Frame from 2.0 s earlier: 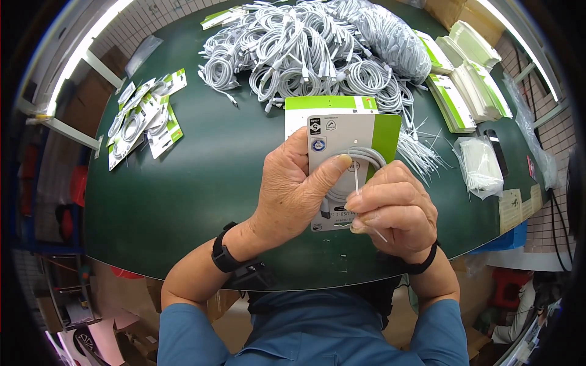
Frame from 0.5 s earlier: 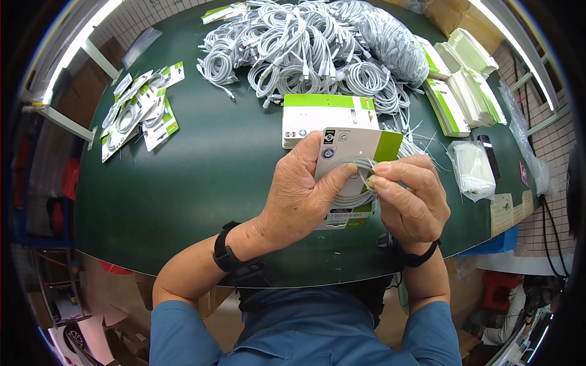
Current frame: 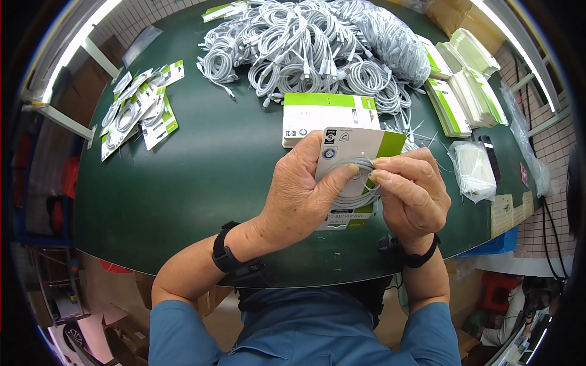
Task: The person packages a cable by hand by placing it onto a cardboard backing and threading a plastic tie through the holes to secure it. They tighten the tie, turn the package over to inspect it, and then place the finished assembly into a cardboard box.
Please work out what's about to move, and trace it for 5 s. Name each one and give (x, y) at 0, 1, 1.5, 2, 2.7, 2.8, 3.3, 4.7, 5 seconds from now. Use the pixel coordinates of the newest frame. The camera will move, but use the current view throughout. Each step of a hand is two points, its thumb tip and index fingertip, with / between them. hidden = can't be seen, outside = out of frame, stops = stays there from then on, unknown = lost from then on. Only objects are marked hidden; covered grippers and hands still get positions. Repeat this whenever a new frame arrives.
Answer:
green and white backing card: (357, 179) (350, 178) (360, 196) (350, 200) (344, 203) (342, 206) (327, 172) (349, 175) (333, 162)
coiled white cable: (355, 182) (346, 185) (360, 202) (349, 207) (344, 211) (341, 213) (329, 172) (350, 167) (336, 154)
white zip tie: (371, 181) (368, 179) (371, 194) (369, 197) (355, 165) (357, 166) (332, 143) (361, 140) (346, 128)
left hand: (354, 168)/(350, 144) (353, 173)/(348, 148) (363, 190)/(361, 167) (360, 196)/(356, 174) (363, 208)/(350, 175) (359, 209)/(346, 176) (339, 150)/(327, 126) (346, 158)/(346, 129) (328, 146)/(303, 97)
right hand: (371, 175)/(379, 173) (368, 173)/(370, 162) (377, 157)/(370, 160) (371, 166)/(370, 171) (356, 151)/(362, 152) (358, 148)/(363, 151) (361, 159)/(361, 138) (370, 149)/(373, 132) (362, 154)/(366, 117)

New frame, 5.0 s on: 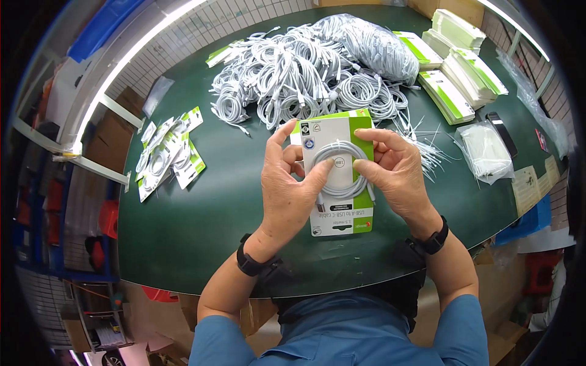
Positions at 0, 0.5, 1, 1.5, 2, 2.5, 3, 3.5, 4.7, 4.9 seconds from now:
green and white backing card: (339, 178) (340, 188) (156, 129) (159, 163) stops
coiled white cable: (340, 170) (340, 182) (150, 136) (157, 165) stops
coiled white cable: (229, 108) (229, 108) (229, 108) (227, 107) (227, 112) (265, 99) (336, 134) (364, 132) (355, 147) (347, 160)
left hand: (326, 165)/(297, 127) (328, 190)/(329, 174) (164, 140)/(170, 138) (232, 132)/(227, 118) (232, 119)/(223, 119) (252, 102)/(253, 91) (346, 169)/(369, 136) (341, 169)/(354, 158) (301, 123)/(327, 117) (299, 135)/(330, 131)
right hand: (358, 166)/(355, 131) (364, 170)/(365, 137) (352, 175)/(346, 163) (347, 180)/(342, 176) (349, 180)/(345, 177) (344, 189)/(340, 185) (362, 172)/(341, 165) (362, 138)/(339, 136) (376, 140)/(346, 140) (375, 143)/(346, 141)

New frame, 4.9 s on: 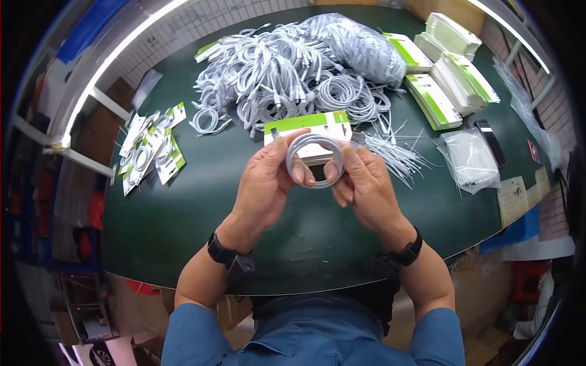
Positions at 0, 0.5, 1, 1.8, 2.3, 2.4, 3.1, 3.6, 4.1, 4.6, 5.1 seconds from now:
coiled white cable: (315, 161) (295, 190) (326, 164) (290, 204) (293, 188) (303, 179) (312, 158) (302, 155) (311, 169) (327, 178) (321, 171)
left hand: (271, 133)/(304, 131) (284, 165)/(302, 160) (321, 160)/(322, 147) (300, 198)/(309, 190) (292, 184)/(278, 151) (288, 186)/(260, 145) (320, 196)/(339, 176) (314, 189)/(325, 178) (319, 207)/(332, 197) (326, 213)/(335, 205) (318, 206)/(325, 200)
right hand: (348, 145)/(320, 141) (324, 176)/(318, 182) (343, 152)/(343, 157) (311, 199)/(317, 217) (315, 190)/(318, 207) (323, 178)/(322, 198) (341, 153)/(331, 137) (338, 167)/(338, 126) (333, 197)/(327, 181) (349, 214)/(347, 196) (342, 205)/(341, 190)

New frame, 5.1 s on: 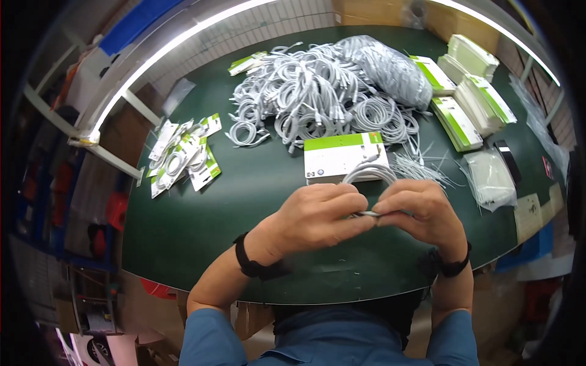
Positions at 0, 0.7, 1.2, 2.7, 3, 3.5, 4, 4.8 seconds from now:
coiled white cable: (370, 189) (390, 154) (395, 150) (338, 203) (337, 202) (336, 198) (333, 203) (337, 206)
green and white backing card: (345, 155) (348, 156) (351, 151) (327, 225) (333, 209) stops
left hand: (359, 222)/(367, 217) (344, 182)/(349, 135) (339, 162)/(343, 138) (322, 229)/(336, 226) (333, 229)/(343, 218) (336, 214)/(343, 210) (328, 205)/(331, 202) (333, 207)/(334, 205)
right hand: (381, 222)/(382, 208) (391, 179)/(392, 170) (394, 177)/(396, 168) (347, 227)/(343, 221) (349, 229)/(346, 220) (345, 229)/(345, 219) (344, 234)/(339, 222) (347, 232)/(343, 225)

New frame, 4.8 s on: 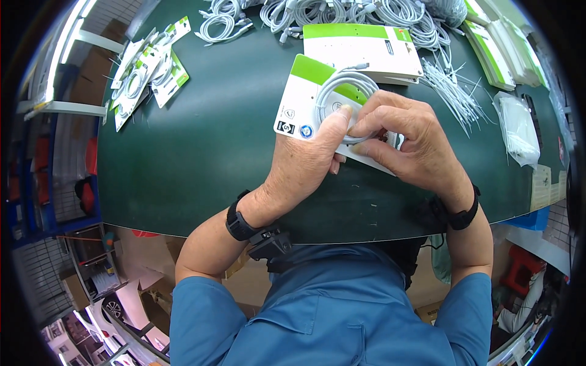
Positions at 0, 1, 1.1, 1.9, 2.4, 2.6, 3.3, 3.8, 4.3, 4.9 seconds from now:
coiled white cable: (349, 108) (325, 75) (321, 74) (338, 87) (403, 205) (424, 230) (435, 248) hidden hidden hidden
green and white backing card: (344, 112) (337, 80) (333, 78) (345, 83) (400, 176) (404, 200) (402, 207) (403, 217) stops
white zip tie: hidden hidden hidden hidden (452, 83) (440, 108) (424, 83) (463, 167) (452, 178) (424, 172)
left hand: (345, 110)/(344, 108) (321, 73)/(318, 71) (319, 72)/(316, 70) (329, 86)/(329, 85) (374, 179)/(392, 161) (369, 196)/(401, 178) (369, 203)/(399, 190) (369, 207)/(403, 195) (367, 212)/(406, 198) (378, 207)/(407, 192)
right hand: (362, 147)/(359, 137) (449, 81)/(449, 76) (446, 85)/(447, 80) (451, 86)/(454, 84) (451, 80)/(453, 77) (437, 99)/(439, 100) (436, 95)/(436, 98) (423, 172)/(435, 158) (420, 176)/(429, 164) (406, 178)/(406, 172)

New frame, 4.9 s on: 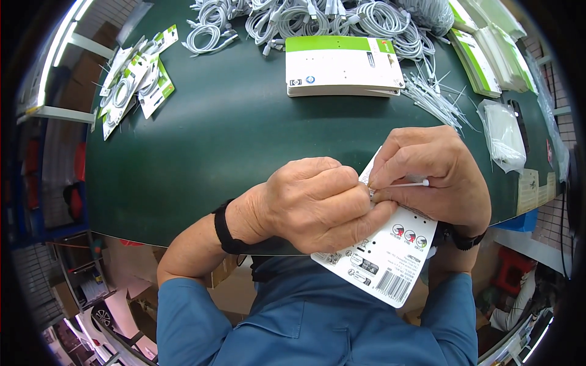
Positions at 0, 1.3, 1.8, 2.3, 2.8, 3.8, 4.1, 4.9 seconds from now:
coiled white cable: hidden (340, 83) (340, 81) (347, 86) (348, 84) (361, 82) (361, 78) (352, 77)
green and white backing card: (380, 231) (336, 69) (339, 78) (343, 76) (343, 76) (340, 74) (339, 72) (333, 72)
white zip tie: (401, 185) (337, 134) (344, 139) (341, 139) (345, 141) (351, 149) (358, 160) (377, 160)
left hand: (355, 219)/(384, 206) (327, 78)/(330, 84) (331, 82)/(336, 85) (338, 86)/(337, 86) (339, 88)/(339, 86) (341, 90)/(338, 80) (340, 86)/(336, 73) (336, 88)/(326, 64)
right hand: (382, 191)/(381, 186) (361, 131)/(367, 121) (358, 132)/(363, 121) (351, 136)/(350, 131) (350, 130)/(351, 124) (348, 131)/(351, 126) (350, 136)/(355, 135) (349, 150)/(367, 151)

